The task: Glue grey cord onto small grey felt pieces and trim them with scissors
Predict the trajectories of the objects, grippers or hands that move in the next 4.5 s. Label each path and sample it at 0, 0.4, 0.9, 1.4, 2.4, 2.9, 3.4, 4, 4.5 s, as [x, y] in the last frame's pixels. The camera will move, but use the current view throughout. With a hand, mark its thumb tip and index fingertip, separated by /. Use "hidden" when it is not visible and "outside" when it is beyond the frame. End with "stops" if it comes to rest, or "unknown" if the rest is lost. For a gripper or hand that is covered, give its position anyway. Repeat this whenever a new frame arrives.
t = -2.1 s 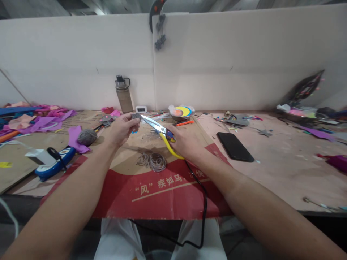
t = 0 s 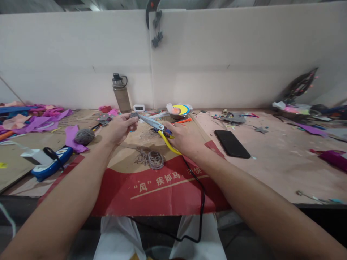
small grey felt star: [134, 115] [134, 115] [134, 115] [134, 114] [137, 116] [140, 118] [141, 119] [140, 118] [138, 117]
left hand: [139, 119]/[137, 122] [139, 118]/[136, 121] [138, 118]/[136, 121] [138, 118]/[135, 121] [141, 120]/[140, 121] [146, 124]/[146, 121] [149, 124]/[146, 122] [145, 121]/[145, 120] [141, 122]/[141, 121]

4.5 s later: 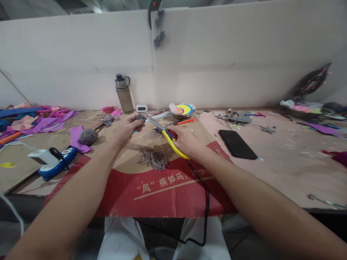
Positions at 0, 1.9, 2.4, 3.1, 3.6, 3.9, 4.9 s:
scissors with yellow and red handles: [165, 131] [179, 130] [194, 138] [196, 140] stops
small grey felt star: [141, 117] [137, 121] [150, 137] [148, 137] [130, 117] [138, 123] [53, 94]
bundle of grey cord: [157, 160] [157, 160] [157, 160] [154, 146] [160, 133] [146, 125] [63, 88]
left hand: [144, 122]/[144, 122] [142, 126]/[139, 127] [151, 142]/[151, 140] [149, 143]/[149, 139] [136, 119]/[132, 120] [140, 126]/[140, 125] [59, 99]/[62, 96]
right hand: [169, 137]/[165, 132] [180, 131]/[180, 130] [198, 140]/[200, 135] [163, 137]/[160, 131] [161, 132]/[157, 137] [153, 128]/[148, 113] [132, 185]/[120, 175]

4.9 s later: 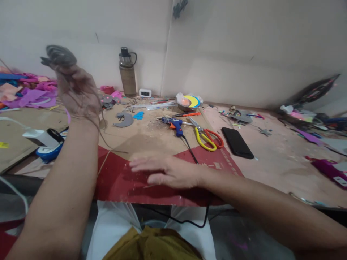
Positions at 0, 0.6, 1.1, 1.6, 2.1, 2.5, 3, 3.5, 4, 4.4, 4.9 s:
small grey felt star: [48, 61] [77, 67] [92, 70] [87, 70] [81, 71] [83, 70] [90, 71] [114, 85] [132, 97] [137, 100] [140, 103]
bundle of grey cord: [62, 56] [95, 67] [110, 75] [106, 72] [99, 73] [101, 72] [107, 75] [126, 92] [142, 106] [144, 111] [146, 114]
left hand: [55, 69]/[61, 66] [80, 69]/[85, 71] [95, 71]/[100, 74] [88, 65]/[101, 74] [84, 66]/[95, 78] [78, 63]/[92, 74] [94, 68]/[97, 76] unknown
right hand: [145, 176]/[130, 165] [151, 206]/[131, 193] [143, 193]/[127, 166] [127, 162]/[120, 158] [118, 152]/[118, 149] [118, 142]/[117, 134] [158, 185]/[146, 197] [161, 216]/[141, 200] [143, 154]/[142, 164] [152, 138]/[151, 142] [179, 124]/[179, 121]

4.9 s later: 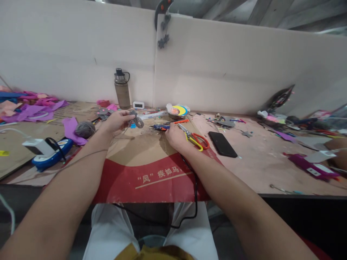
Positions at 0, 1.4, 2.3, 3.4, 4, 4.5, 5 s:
small grey felt star: [133, 113] [128, 114] [147, 117] [154, 132] [130, 115] [108, 115] [106, 114]
bundle of grey cord: [139, 122] [136, 122] [153, 125] [137, 169] stops
left hand: [136, 117]/[134, 116] [136, 117]/[133, 117] [148, 121]/[147, 120] [157, 132]/[154, 132] [132, 117]/[131, 119] [109, 120]/[108, 120] [110, 123]/[110, 125]
right hand: [169, 130]/[170, 128] [154, 129]/[153, 131] [151, 128]/[151, 130] [156, 130]/[156, 131] [153, 133]/[153, 135] [150, 139]/[148, 141] [151, 141]/[149, 143]

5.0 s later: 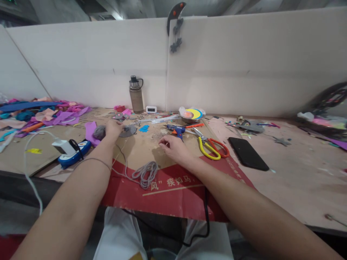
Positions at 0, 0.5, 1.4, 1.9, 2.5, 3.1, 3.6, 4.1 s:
bundle of grey cord: [146, 174] [146, 174] [146, 174] [146, 174] [146, 174] [146, 174] [146, 174] [156, 148]
left hand: [124, 126]/[124, 128] [143, 118]/[143, 119] [168, 133]/[167, 132] [167, 124]/[167, 129] [168, 129]/[168, 131] [169, 130]/[168, 130] [142, 110]/[145, 114] [152, 114]/[154, 123]
right hand: [162, 145]/[159, 146] [167, 133]/[165, 135] [166, 134]/[169, 136] [168, 127]/[169, 131] [166, 129]/[169, 131] [166, 130]/[170, 134] [152, 154]/[151, 148] [158, 143]/[159, 145]

